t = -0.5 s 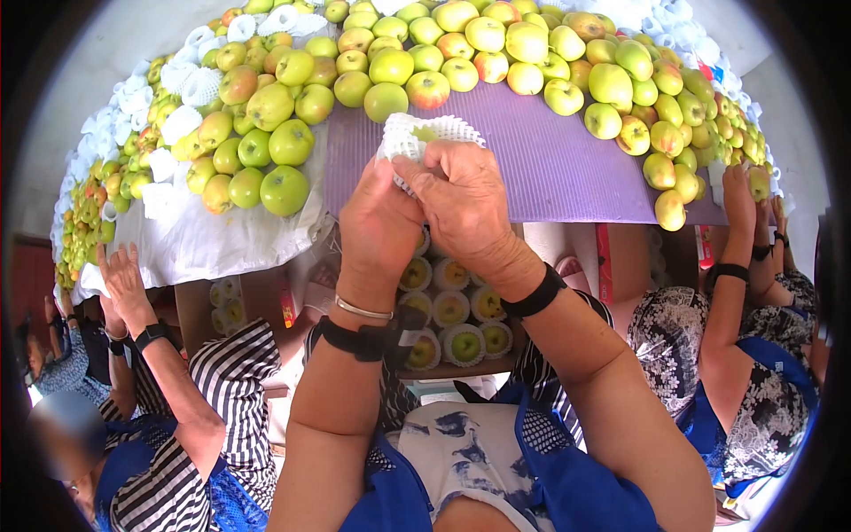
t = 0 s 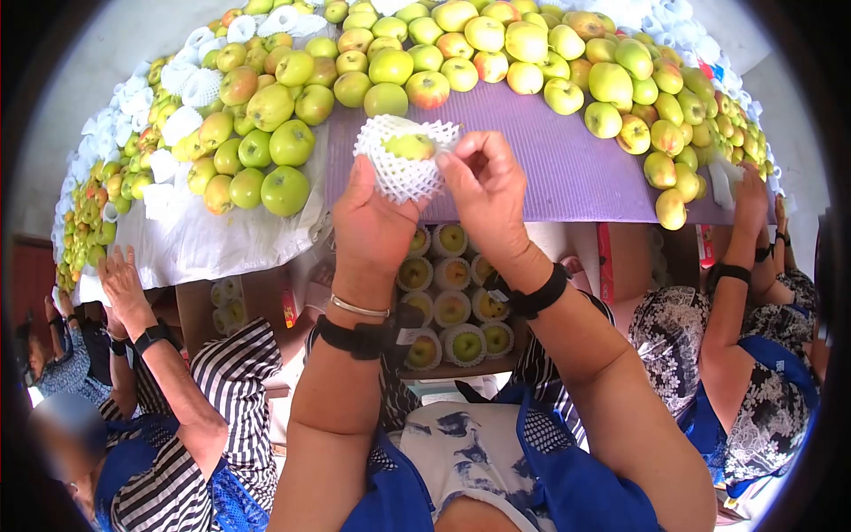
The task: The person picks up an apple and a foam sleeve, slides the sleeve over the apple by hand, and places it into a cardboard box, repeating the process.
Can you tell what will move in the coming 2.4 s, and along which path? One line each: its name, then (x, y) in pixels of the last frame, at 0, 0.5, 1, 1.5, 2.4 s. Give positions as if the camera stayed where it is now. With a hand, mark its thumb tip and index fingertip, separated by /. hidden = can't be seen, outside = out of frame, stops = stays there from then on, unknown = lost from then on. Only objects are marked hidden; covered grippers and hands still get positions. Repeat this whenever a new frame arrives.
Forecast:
yellow-green apple: (406, 156) (441, 164) (473, 181) (451, 164) (431, 191)
white foam net sleeve: (403, 162) (438, 169) (469, 184) (451, 176) (423, 195)
left hand: (357, 153)/(393, 128) (404, 152)/(427, 133) (437, 175)/(448, 145) (417, 165)/(451, 140) (384, 164)/(420, 157)
right hand: (439, 165)/(456, 158) (454, 150)/(458, 129) (493, 118)/(476, 130) (498, 120)/(493, 145) (429, 228)/(406, 163)

